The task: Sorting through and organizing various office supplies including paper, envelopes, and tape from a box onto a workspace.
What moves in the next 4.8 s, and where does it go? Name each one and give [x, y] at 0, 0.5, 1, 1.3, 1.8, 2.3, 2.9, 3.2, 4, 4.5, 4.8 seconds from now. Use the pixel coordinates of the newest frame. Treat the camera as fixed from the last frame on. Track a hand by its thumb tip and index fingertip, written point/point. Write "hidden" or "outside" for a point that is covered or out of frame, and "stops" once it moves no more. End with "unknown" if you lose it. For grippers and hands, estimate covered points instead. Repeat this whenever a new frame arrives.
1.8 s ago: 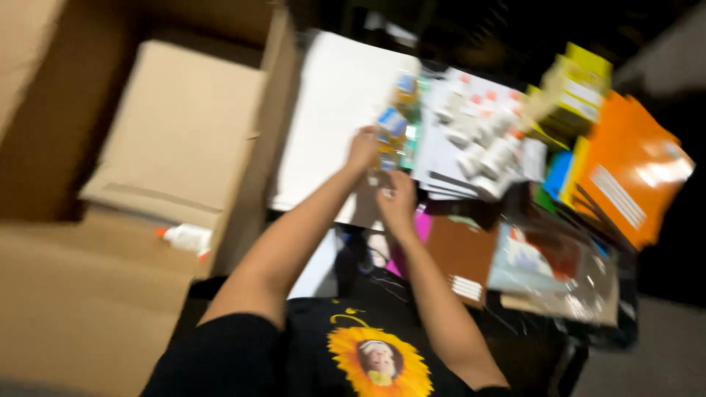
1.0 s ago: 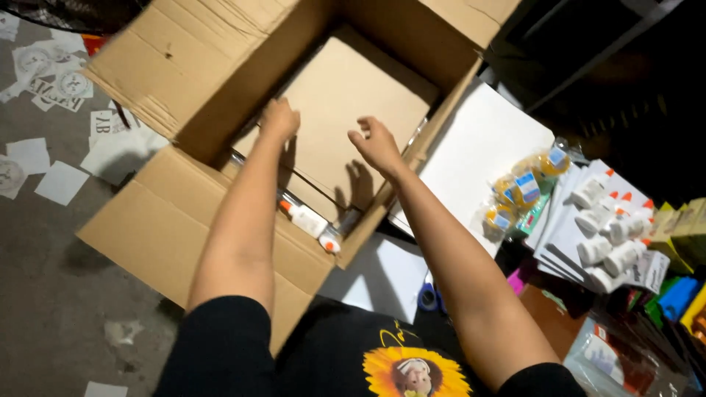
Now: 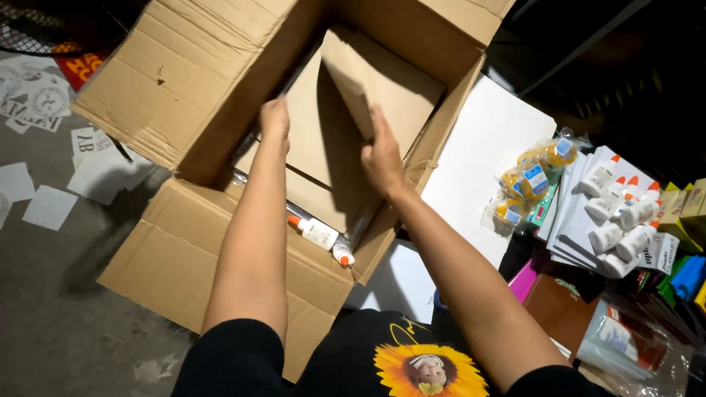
stack of brown envelopes: [351, 88] [362, 86] [366, 96] [368, 88] [362, 89] [355, 116] [385, 55] [371, 55] [340, 93] [315, 127] [315, 137]
left hand: [284, 97]/[282, 99] [277, 120]/[273, 112] [296, 93]/[318, 96] [276, 101]/[276, 86] [292, 90]/[297, 117] [305, 123]/[290, 114] [290, 122]/[298, 90] [294, 107]/[292, 71] [279, 79]/[269, 58] [261, 76]/[267, 52] [254, 70]/[279, 68]
right hand: [372, 147]/[374, 101] [384, 142]/[389, 97] [349, 162]/[347, 118] [389, 141]/[387, 114] [386, 147]/[384, 111] [339, 183]/[333, 151] [413, 115]/[440, 105] [422, 120]/[427, 110] [393, 138]/[392, 125] [380, 158]/[364, 133] [385, 148]/[382, 125]

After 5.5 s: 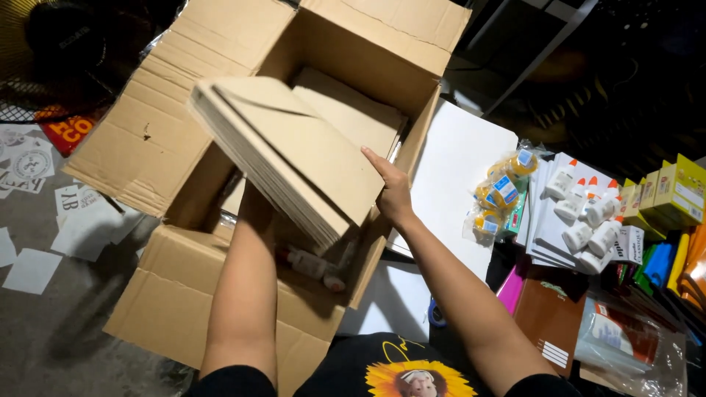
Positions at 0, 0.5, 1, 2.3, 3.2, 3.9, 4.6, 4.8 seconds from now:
stack of brown envelopes: [296, 154] [304, 136] [315, 133] [333, 156] [320, 151] [339, 125] [345, 130] [345, 127]
left hand: [238, 127]/[261, 100] [264, 135]/[274, 121] [248, 121]/[276, 115] [247, 164]/[244, 170] [246, 154]/[246, 163] [294, 149]/[300, 127] [259, 165]/[260, 180] [265, 155]/[269, 167]
right hand: [364, 173]/[362, 149] [371, 168]/[371, 141] [379, 159]/[373, 155] [383, 157]/[397, 132] [345, 169]/[356, 150] [349, 196]/[340, 150] [366, 166]/[362, 149] [367, 167]/[363, 144]

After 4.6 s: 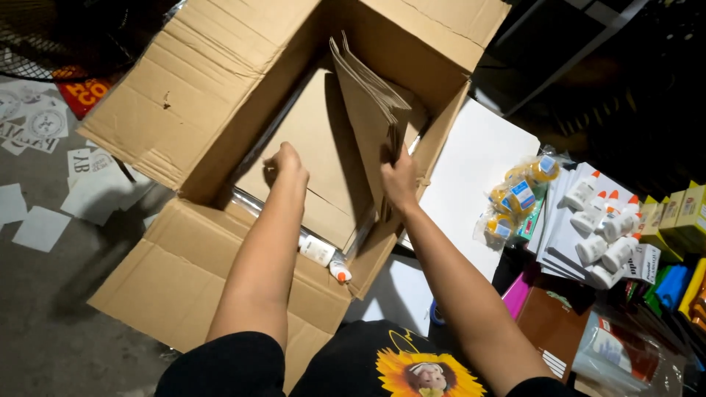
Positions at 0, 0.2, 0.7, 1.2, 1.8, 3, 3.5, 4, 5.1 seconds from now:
stack of brown envelopes: [370, 121] [370, 118] [375, 118] [348, 137] [353, 85] [327, 114] [345, 105] [381, 74] [358, 113]
left hand: [276, 149]/[276, 165] [284, 140]/[286, 152] [364, 137]/[367, 129] [304, 119]/[312, 125] [278, 134]/[282, 106] [266, 105]/[266, 100] [318, 102]/[301, 64] [359, 133]/[362, 146] [325, 116]/[261, 79]
right hand: [387, 160]/[384, 143] [388, 160]/[386, 137] [381, 165]/[383, 138] [334, 191]/[332, 174] [427, 107]/[426, 95] [401, 146]/[392, 142] [344, 200]/[354, 188] [359, 183]/[368, 151] [419, 153]/[417, 143]

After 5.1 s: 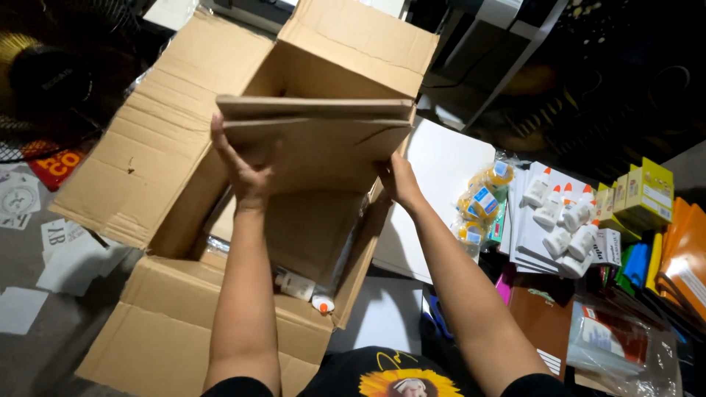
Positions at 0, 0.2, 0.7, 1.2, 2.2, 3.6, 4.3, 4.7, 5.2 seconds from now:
stack of brown envelopes: [314, 138] [315, 135] [310, 123] [328, 130] [371, 175] [406, 196] [400, 192] [387, 199] [418, 189]
small batch of brown envelopes: hidden hidden hidden hidden hidden [351, 172] [323, 178] [302, 189] [315, 185]
left hand: [282, 144]/[216, 119] [274, 129]/[227, 105] [261, 137]/[257, 122] [280, 118]/[277, 102] [336, 176]/[339, 170] [311, 173]/[315, 152] [296, 181]/[303, 162] [281, 196]/[287, 190] [274, 192]/[280, 195]
right hand: [381, 166]/[377, 157] [383, 156]/[376, 154] [381, 143]/[372, 143] [407, 122]/[399, 121] [393, 208]/[431, 173] [449, 213]/[442, 203] [449, 201]/[443, 183] [436, 201]/[433, 188] [467, 201]/[461, 185]

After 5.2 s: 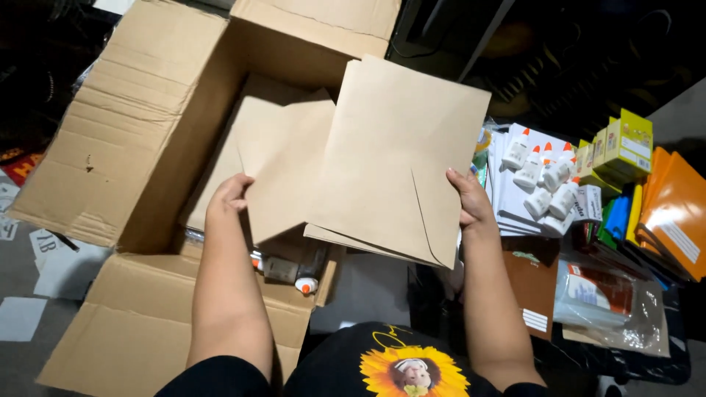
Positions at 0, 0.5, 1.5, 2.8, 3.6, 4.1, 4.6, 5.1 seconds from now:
stack of brown envelopes: [397, 163] [390, 163] [385, 171] [354, 188] stops
small batch of brown envelopes: [289, 168] [279, 152] [266, 122] stops
left hand: [253, 179]/[260, 182] [254, 173]/[263, 166] [292, 152]/[289, 148] [296, 159]/[278, 137] [288, 171]/[283, 161] [273, 161]/[280, 151] [287, 158]/[277, 138] [282, 163]/[277, 148]
right hand: [448, 171]/[441, 155] [442, 171]/[436, 158] [433, 173]/[429, 154] [417, 175]/[418, 175] [417, 173]/[418, 178] [416, 177]/[418, 176] [422, 187]/[418, 183] [421, 182]/[418, 178]

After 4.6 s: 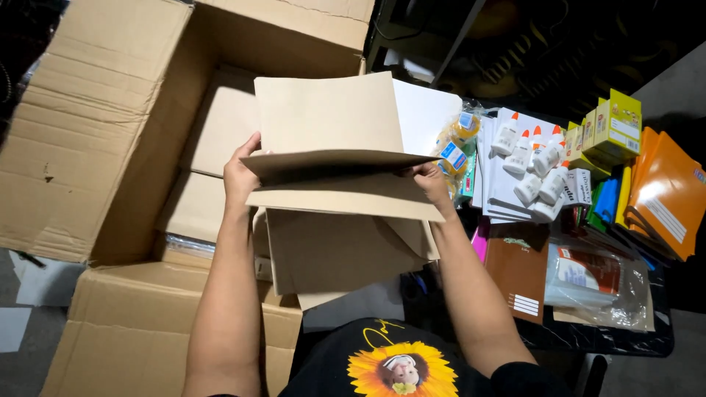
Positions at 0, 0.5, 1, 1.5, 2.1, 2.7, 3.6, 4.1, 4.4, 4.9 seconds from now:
stack of brown envelopes: [340, 185] [338, 184] [332, 182] [331, 184] [328, 177] [333, 174] [337, 175] [333, 171] [335, 170] [335, 182]
left hand: [269, 154]/[257, 133] [264, 159]/[258, 143] [261, 158]/[256, 139] [268, 158]/[264, 142] [255, 151]/[251, 152] [258, 152]/[237, 123] [264, 148]/[268, 140] [258, 146]/[262, 136] [257, 149]/[261, 137] [250, 147]/[265, 136]
right hand: [412, 175]/[408, 171] [411, 170]/[408, 167] [403, 182]/[398, 179] [403, 182]/[400, 177] [403, 166]/[404, 165] [403, 168]/[407, 165] [407, 165]/[410, 165] [407, 165]/[412, 162] [411, 166]/[418, 165] [398, 162]/[397, 152]

